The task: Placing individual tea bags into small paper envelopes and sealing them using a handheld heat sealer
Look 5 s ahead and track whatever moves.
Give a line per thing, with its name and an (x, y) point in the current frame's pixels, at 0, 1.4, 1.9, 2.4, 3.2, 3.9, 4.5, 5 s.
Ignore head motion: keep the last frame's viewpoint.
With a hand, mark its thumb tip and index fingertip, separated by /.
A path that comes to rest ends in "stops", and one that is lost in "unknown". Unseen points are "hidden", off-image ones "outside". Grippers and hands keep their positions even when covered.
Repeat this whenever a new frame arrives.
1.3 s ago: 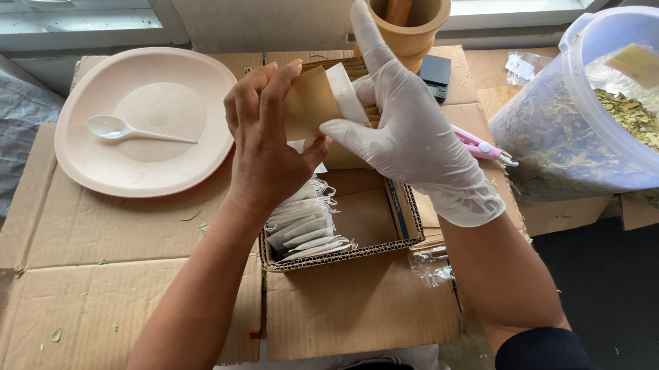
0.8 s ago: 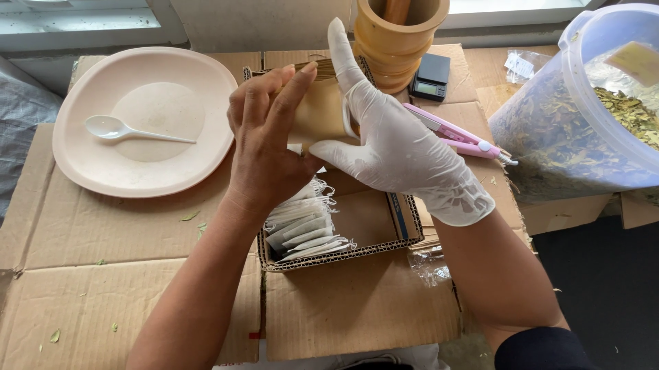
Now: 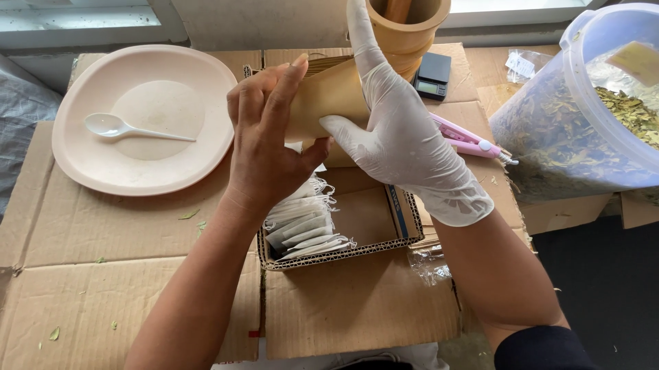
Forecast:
small brown paper envelope: (325, 101) (320, 104) (315, 99) (308, 100) (307, 102) (310, 111) (306, 104) (303, 98)
left hand: (327, 134)/(298, 67) (335, 136)/(291, 64) (336, 136)/(288, 64) (343, 134)/(277, 58) (349, 138)/(278, 62) (352, 142)/(291, 66) (341, 138)/(279, 63) (347, 141)/(269, 62)
right hand: (328, 122)/outside (325, 118)/(343, 14) (330, 109)/(360, 0) (340, 77)/(333, 67) (343, 95)/(353, 9) (347, 103)/(341, 9) (329, 115)/(346, 10) (332, 94)/outside

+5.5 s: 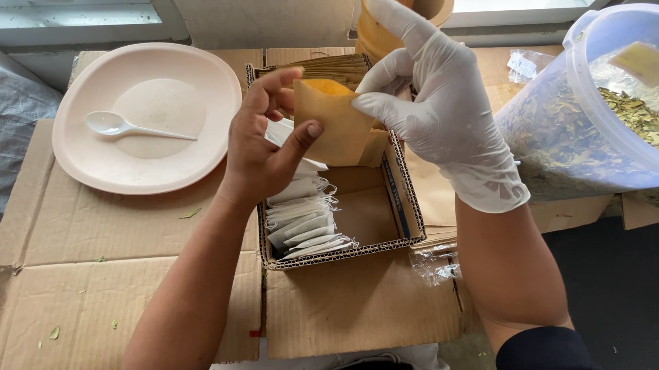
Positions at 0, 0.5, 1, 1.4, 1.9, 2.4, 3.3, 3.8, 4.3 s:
small brown paper envelope: (332, 121) (333, 116) (342, 137) (351, 131) (362, 121) (337, 137) (342, 142) (348, 143) (341, 138)
left hand: (317, 125)/(296, 75) (312, 117)/(303, 101) (325, 131)/(311, 107) (325, 128)/(308, 101) (335, 141)/(313, 79) (329, 145)/(305, 72) (304, 115)/(307, 106) (340, 141)/(333, 97) (335, 164)/(345, 90)
right hand: (361, 101)/outside (358, 103)/(365, 2) (371, 107)/(353, 46) (386, 95)/(372, 32) (397, 85)/(377, 22) (362, 105)/(331, 52) (369, 113)/(342, 65) (363, 122)/(346, 74) (368, 129)/(347, 79)

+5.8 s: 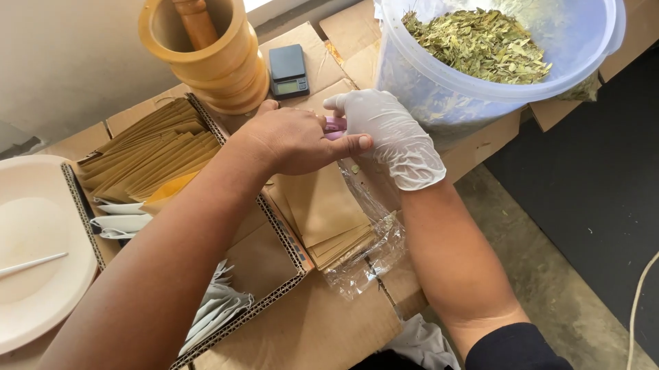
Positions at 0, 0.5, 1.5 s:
pink handheld heat sealer: (336, 126) (323, 108) (181, 157)
left hand: (381, 134)/(325, 141) (338, 143)/(316, 110) (176, 242)/(139, 209)
right hand: (344, 134)/(328, 115) (335, 114)/(322, 98) (206, 179)/(176, 135)

